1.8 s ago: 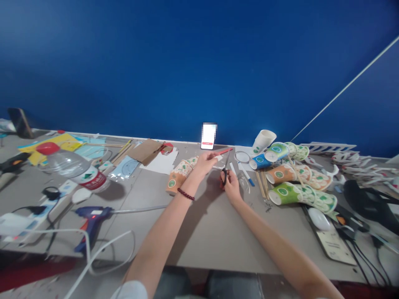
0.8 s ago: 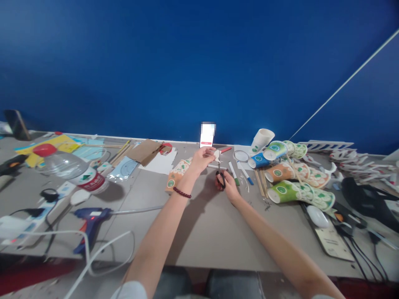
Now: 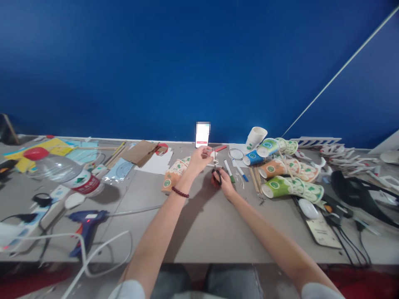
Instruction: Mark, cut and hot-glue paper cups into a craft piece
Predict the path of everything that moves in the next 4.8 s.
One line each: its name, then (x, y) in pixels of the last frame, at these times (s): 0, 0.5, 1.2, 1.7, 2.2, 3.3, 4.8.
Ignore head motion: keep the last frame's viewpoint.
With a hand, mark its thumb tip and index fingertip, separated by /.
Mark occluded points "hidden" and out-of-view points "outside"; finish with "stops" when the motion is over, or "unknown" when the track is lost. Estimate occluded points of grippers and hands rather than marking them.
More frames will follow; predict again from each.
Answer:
black-handled scissors: (216, 172) (218, 172) (216, 173) (213, 174) (214, 175) (210, 181) (211, 184)
small white paper cup cutout: (212, 154) (211, 158) (202, 166) (208, 170) (205, 167) (201, 164) (204, 164)
left hand: (212, 159)/(212, 150) (213, 162)/(210, 154) (206, 171)/(200, 163) (213, 174)/(205, 167) (210, 171)/(203, 166) (203, 168)/(196, 166) (203, 168)/(199, 165)
right hand: (212, 171)/(214, 176) (215, 169)/(214, 174) (211, 169)/(213, 173) (208, 172)/(211, 173) (209, 174)/(210, 174) (205, 184)/(211, 185) (205, 183)/(210, 185)

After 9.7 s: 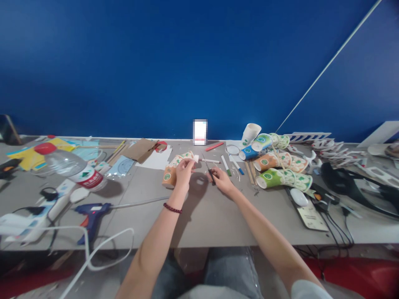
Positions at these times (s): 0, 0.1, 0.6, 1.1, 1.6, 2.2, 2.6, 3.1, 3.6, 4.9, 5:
black-handled scissors: (211, 174) (212, 172) (217, 164) (220, 163) (215, 167) (213, 172) (212, 170) (213, 171) (212, 167) stops
small white paper cup cutout: (196, 159) (195, 159) (199, 161) (202, 165) (202, 164) (202, 167) (204, 173) (204, 175) hidden (203, 177) (203, 177)
white marker pen: hidden hidden hidden hidden hidden hidden hidden hidden (224, 163) (235, 197) (240, 213)
left hand: (195, 161)/(193, 162) (194, 161)/(192, 162) (198, 162)/(194, 164) (204, 163)/(199, 166) (205, 165)/(201, 165) (204, 166)/(201, 168) (202, 171)/(203, 173) (201, 175)/(202, 175) (200, 170)/(202, 170) (219, 198)/(215, 202) (218, 217)/(216, 216)
right hand: (205, 174)/(210, 177) (207, 171)/(211, 175) (221, 169)/(222, 161) (221, 166)/(223, 164) (218, 171)/(218, 170) (216, 175)/(216, 174) (216, 175)/(217, 174) (216, 175)/(217, 175) (223, 166)/(219, 165) (235, 190)/(234, 196) (228, 202)/(227, 212)

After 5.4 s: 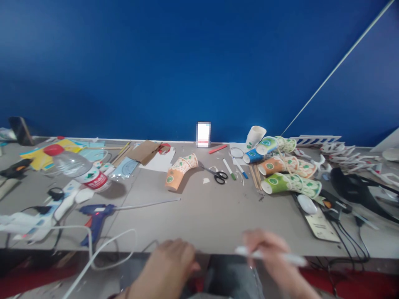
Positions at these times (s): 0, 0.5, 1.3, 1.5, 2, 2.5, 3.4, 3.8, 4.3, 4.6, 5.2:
white marker pen: (270, 256) (234, 203) (218, 183) (217, 184) (221, 183) (225, 182) (220, 179) (218, 180) stops
left hand: (196, 260)/(186, 267) (202, 214)/(201, 214) (207, 189)/(205, 190) (206, 190)/(205, 190) (206, 189)/(206, 187) (206, 189)/(206, 190) stops
right hand: (266, 247)/(254, 257) (222, 197)/(218, 193) (211, 178)/(210, 177) (210, 179)/(209, 177) (214, 181)/(212, 176) (218, 182)/(213, 180) (214, 179)/(214, 181) (212, 181)/(213, 183) (213, 180)/(214, 181) (212, 181)/(213, 182) (211, 182)/(211, 183)

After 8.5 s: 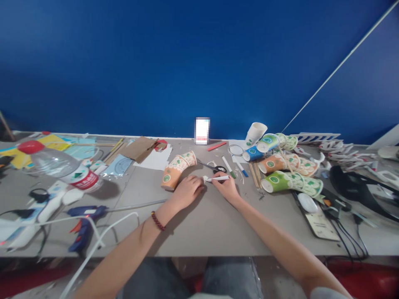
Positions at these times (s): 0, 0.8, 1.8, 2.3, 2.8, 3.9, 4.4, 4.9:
right hand: (212, 180)/(213, 181) (215, 178)/(215, 179) (212, 177)/(210, 176) (212, 178)/(209, 175) (213, 177)/(210, 174) (215, 175)/(212, 174) (218, 174)/(215, 172) (221, 173)/(217, 171)

